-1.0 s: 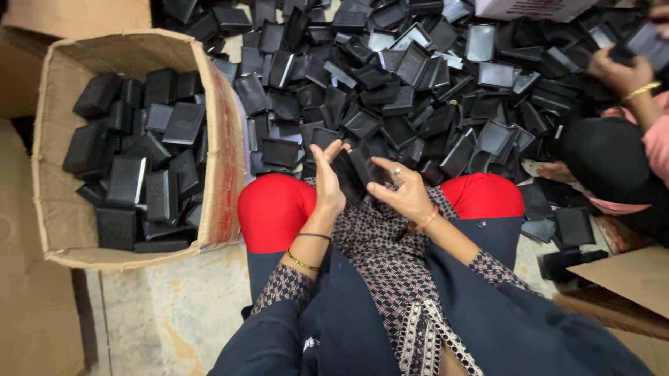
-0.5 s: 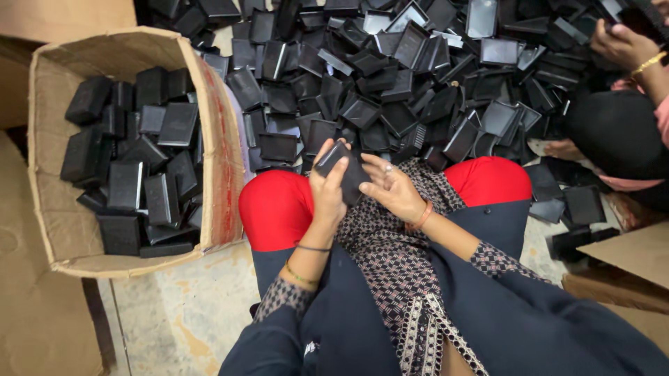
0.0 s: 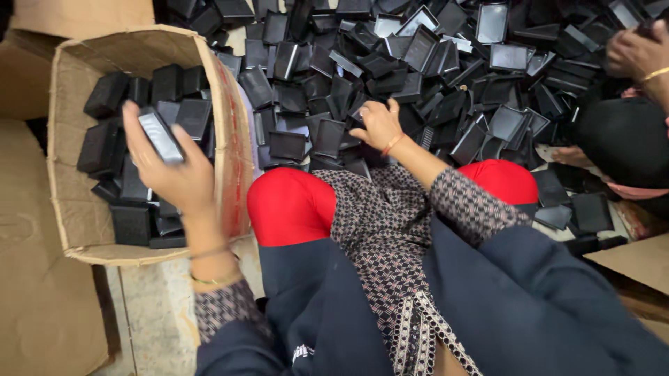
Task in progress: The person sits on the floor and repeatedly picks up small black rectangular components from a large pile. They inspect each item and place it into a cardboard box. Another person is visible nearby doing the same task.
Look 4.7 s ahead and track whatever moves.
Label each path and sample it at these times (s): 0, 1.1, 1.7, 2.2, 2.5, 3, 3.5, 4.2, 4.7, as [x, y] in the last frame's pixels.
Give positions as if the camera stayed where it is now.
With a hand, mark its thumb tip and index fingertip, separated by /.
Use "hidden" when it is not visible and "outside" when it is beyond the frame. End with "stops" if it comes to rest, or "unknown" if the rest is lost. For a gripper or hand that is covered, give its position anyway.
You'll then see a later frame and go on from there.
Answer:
black plastic case: [161, 136] [193, 108] stops
black plastic case: hidden [354, 159] [349, 166] [334, 174] [153, 153] [181, 145] stops
black plastic case: hidden hidden hidden hidden hidden [360, 182] [313, 196] [358, 157] [348, 165]
left hand: [190, 123]/[138, 103] [339, 158]/[344, 159] [311, 142]/[335, 132] [336, 167]/[326, 139] [192, 139]/[145, 116] [332, 153]/[346, 161] [306, 155]/[318, 159] [324, 131]/[354, 120] [353, 159]/[343, 132]
right hand: [351, 132]/[360, 112] [378, 159]/[377, 151] [356, 190]/[361, 158] [351, 189]/[345, 177] [400, 144]/[427, 131] [368, 206]/[361, 186] [373, 129]/[373, 126] [370, 179]/[373, 149] [373, 182]/[367, 159]

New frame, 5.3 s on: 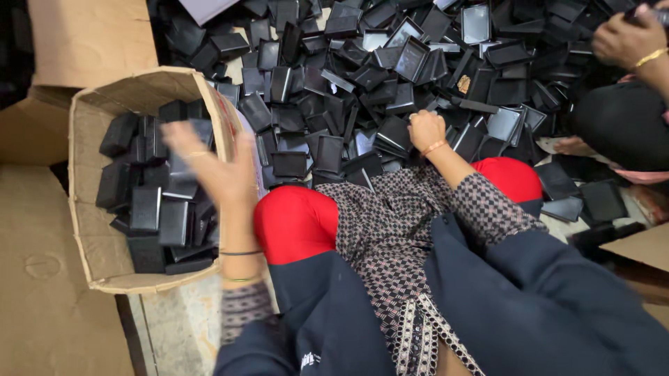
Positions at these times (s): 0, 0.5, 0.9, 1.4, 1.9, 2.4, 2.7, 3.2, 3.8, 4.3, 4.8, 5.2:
black plastic case: [272, 147] [201, 119] [201, 119] [201, 119] [201, 119] [201, 119] [201, 119] [201, 119] [201, 119] hidden hidden hidden
black plastic case: hidden [325, 164] [324, 213] [372, 173] [361, 174] [351, 184] [240, 170] [149, 185] [149, 185] hidden hidden hidden
black plastic case half: hidden [399, 129] [393, 128] [392, 156] hidden hidden hidden hidden hidden hidden hidden hidden
black plastic case: hidden hidden hidden hidden hidden hidden hidden [339, 183] [363, 205] [381, 173] [386, 176] [337, 181]
left hand: [255, 139]/[184, 125] [324, 157]/[306, 140] [324, 174]/[323, 168] [340, 148]/[360, 141] [357, 164]/[342, 146] [361, 197]/[350, 184] [272, 186]/[251, 183] [338, 177]/[307, 154] [351, 166]/[358, 172] [355, 145]/[376, 146] [390, 168]/[381, 145] [340, 182]/[338, 156]
right hand: [405, 126]/[412, 120] [373, 159]/[380, 154] [387, 158]/[389, 150] [382, 180]/[399, 139] [368, 190]/[368, 156] [373, 193]/[366, 183] [369, 174]/[376, 166] [350, 199]/[351, 192] [383, 175]/[383, 165] [394, 191]/[397, 169] [397, 199]/[400, 177] [362, 210]/[358, 199]

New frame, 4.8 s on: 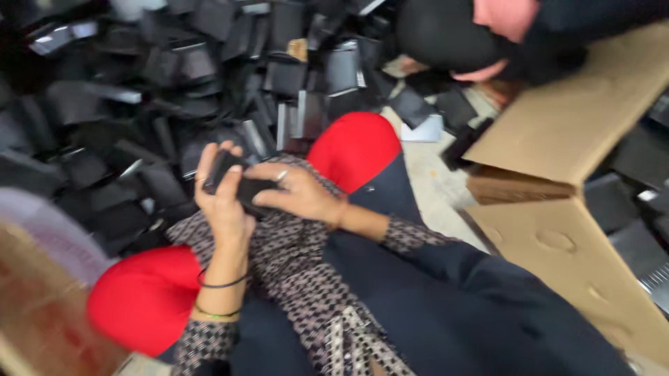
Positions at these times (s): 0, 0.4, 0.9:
black plastic case: [236, 183] [161, 243] hidden
left hand: [236, 173]/[214, 148] [165, 241]/[141, 213] [4, 298]/outside
right hand: [260, 203]/[252, 177] [233, 227]/[224, 216] [182, 77]/[168, 64]

